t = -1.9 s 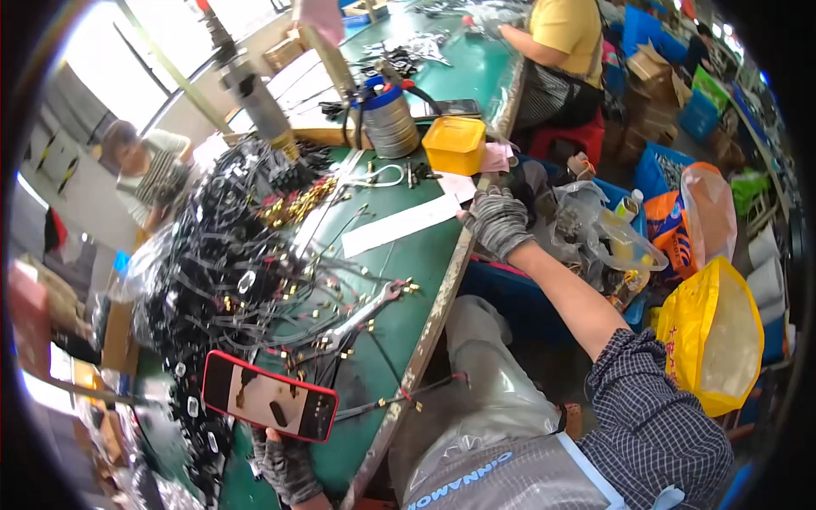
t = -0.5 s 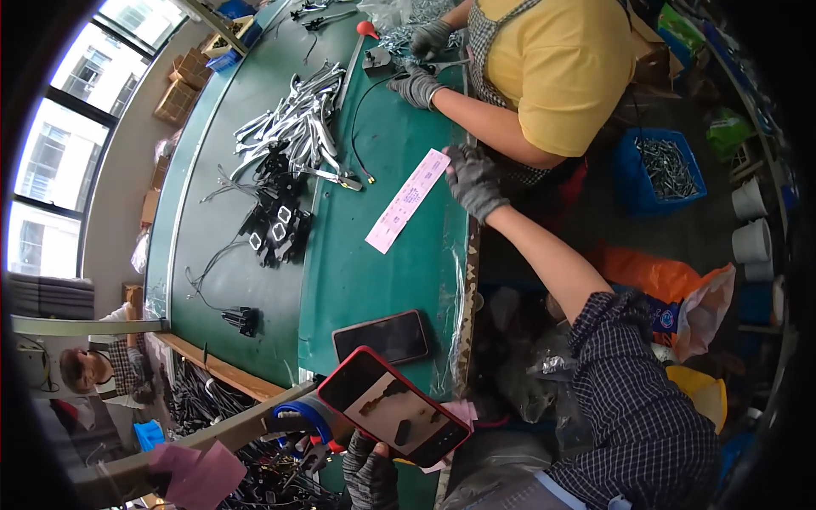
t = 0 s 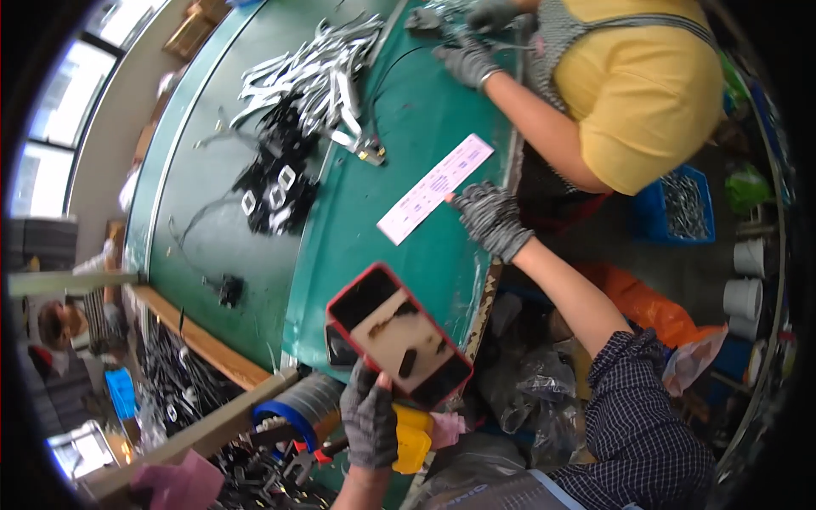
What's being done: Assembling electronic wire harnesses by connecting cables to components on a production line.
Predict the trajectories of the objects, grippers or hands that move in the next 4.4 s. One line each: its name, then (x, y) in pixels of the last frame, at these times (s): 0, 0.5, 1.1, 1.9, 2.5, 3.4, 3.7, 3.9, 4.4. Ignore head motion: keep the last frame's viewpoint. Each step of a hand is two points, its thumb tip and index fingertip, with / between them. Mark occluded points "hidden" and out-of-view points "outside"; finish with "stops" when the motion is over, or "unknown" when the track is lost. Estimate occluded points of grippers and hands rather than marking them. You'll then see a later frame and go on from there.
smartphone in red case: (399, 337) (430, 257) (431, 255) (426, 253) (421, 252) (415, 253) (413, 253) (415, 251) (420, 246)
left hand: (384, 374)/(378, 349) (410, 272)/(405, 256) (410, 269)/(407, 255) (405, 269)/(401, 253) (403, 271)/(398, 254) unknown
right hand: (465, 213)/(452, 196) (444, 235)/(439, 222) (428, 240)/(424, 225) (424, 230)/(429, 226) (441, 231)/(442, 226) (425, 242)/(425, 234) (449, 232)/(443, 221) (463, 236)/(460, 233) (474, 243)/(471, 237)

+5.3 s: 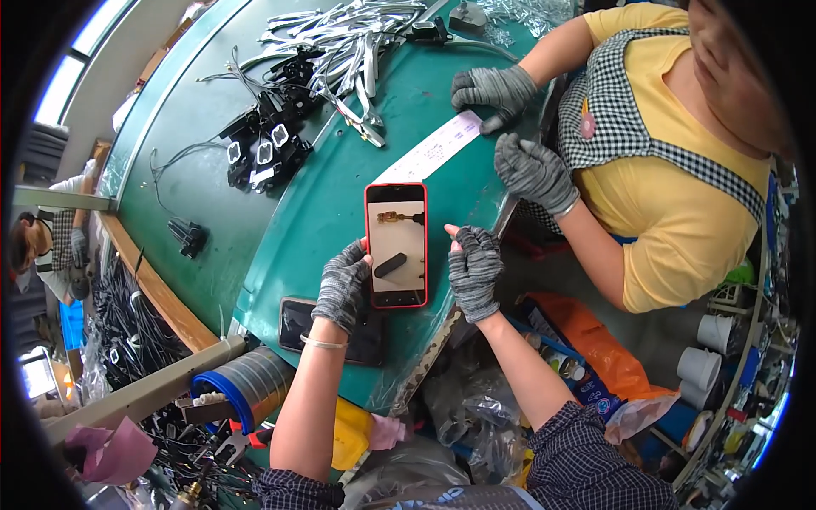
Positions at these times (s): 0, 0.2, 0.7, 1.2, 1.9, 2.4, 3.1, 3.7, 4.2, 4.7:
right hand: (459, 241)/(451, 229) (463, 244)/(455, 231) (439, 234)/(443, 221) (415, 226)/(415, 207) (427, 233)/(422, 209) (425, 231)/(418, 211) (427, 230)/(423, 208) (412, 246)/(413, 226) (408, 246)/(416, 223) (435, 239)/(430, 218)

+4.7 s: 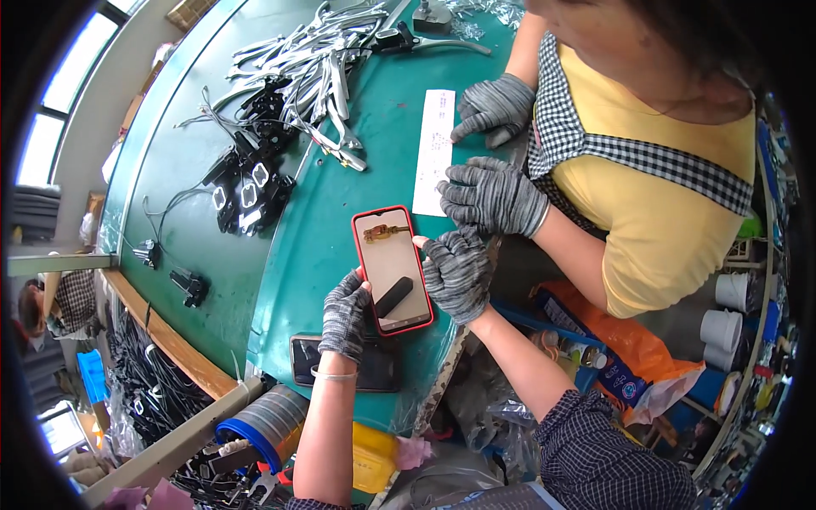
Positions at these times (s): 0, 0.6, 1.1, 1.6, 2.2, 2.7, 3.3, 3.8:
left hand: (369, 283)/(368, 266) (389, 300)/(372, 275) (394, 286)/(378, 266) (387, 289)/(375, 269) (389, 290)/(380, 267) (405, 292)/(399, 268) (397, 277)/(373, 254) (388, 268)/(362, 248)
right hand: (429, 259)/(420, 238) (440, 274)/(435, 260) (444, 288)/(438, 276) stops

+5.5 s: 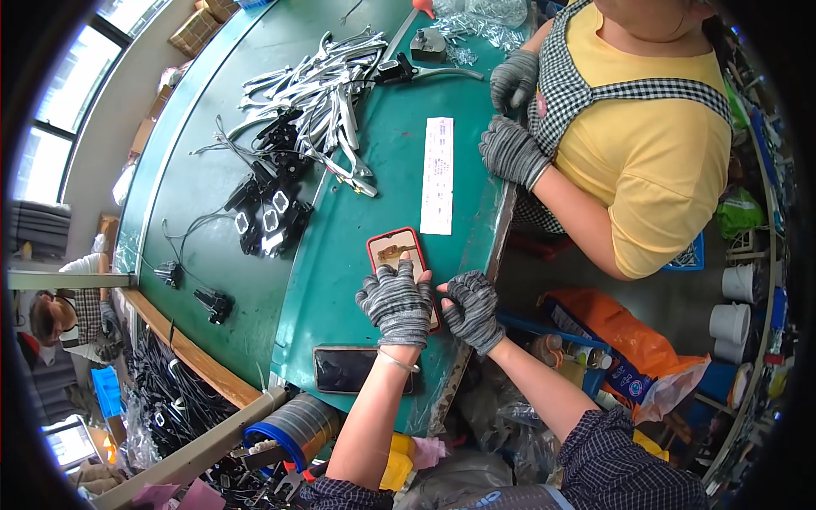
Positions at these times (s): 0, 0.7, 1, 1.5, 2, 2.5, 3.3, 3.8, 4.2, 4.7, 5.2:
left hand: (425, 274)/(401, 255) (423, 279)/(400, 258) (417, 275)/(397, 257) (402, 257)/(393, 245) (409, 262)/(392, 242) (469, 393)/(454, 364) outside (224, 499)/(221, 487) outside outside outside

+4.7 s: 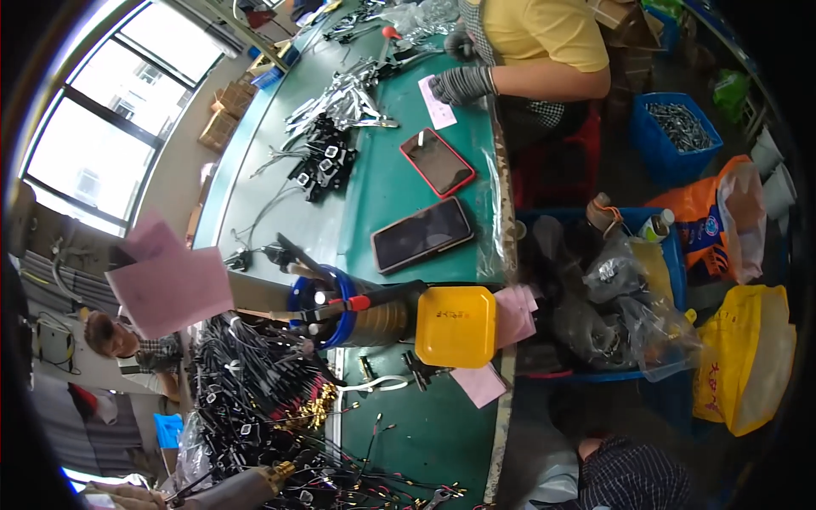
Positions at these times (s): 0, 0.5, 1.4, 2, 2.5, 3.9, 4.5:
right hand: (557, 438)/(557, 437) (559, 411)/(559, 411) (559, 395)/(555, 396) unknown

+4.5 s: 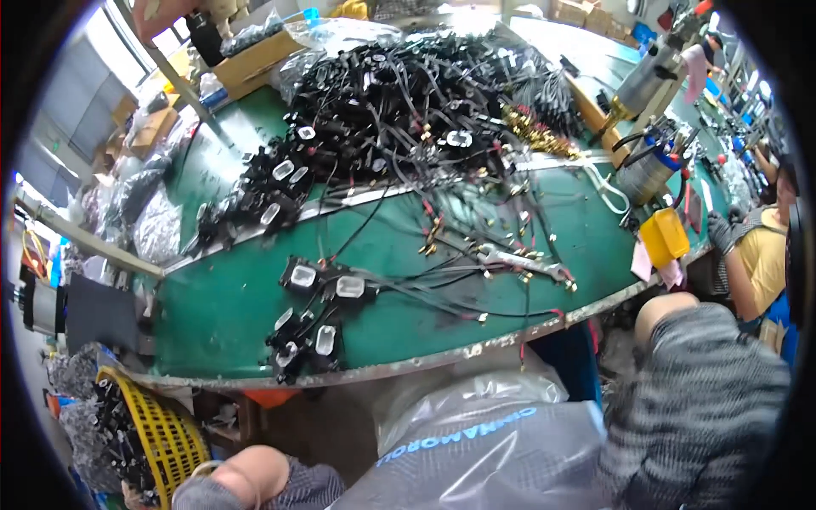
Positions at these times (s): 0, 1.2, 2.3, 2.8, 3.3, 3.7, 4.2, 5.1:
silver open-ended wrench: (524, 263) (532, 216) (373, 303) (499, 230) (515, 229) (512, 240) (479, 242) (485, 250)
black component with cable: (351, 288) (351, 288) (344, 284) (409, 277) (424, 293) (427, 290) (435, 308) (425, 294)
right hand: (588, 339)/(565, 327) (529, 218)/(526, 217) (370, 295)/(367, 291) (479, 236)/(467, 234) (531, 196)/(494, 212) (530, 213)/(489, 234) (451, 251)/(462, 278) (457, 221)/(470, 263)

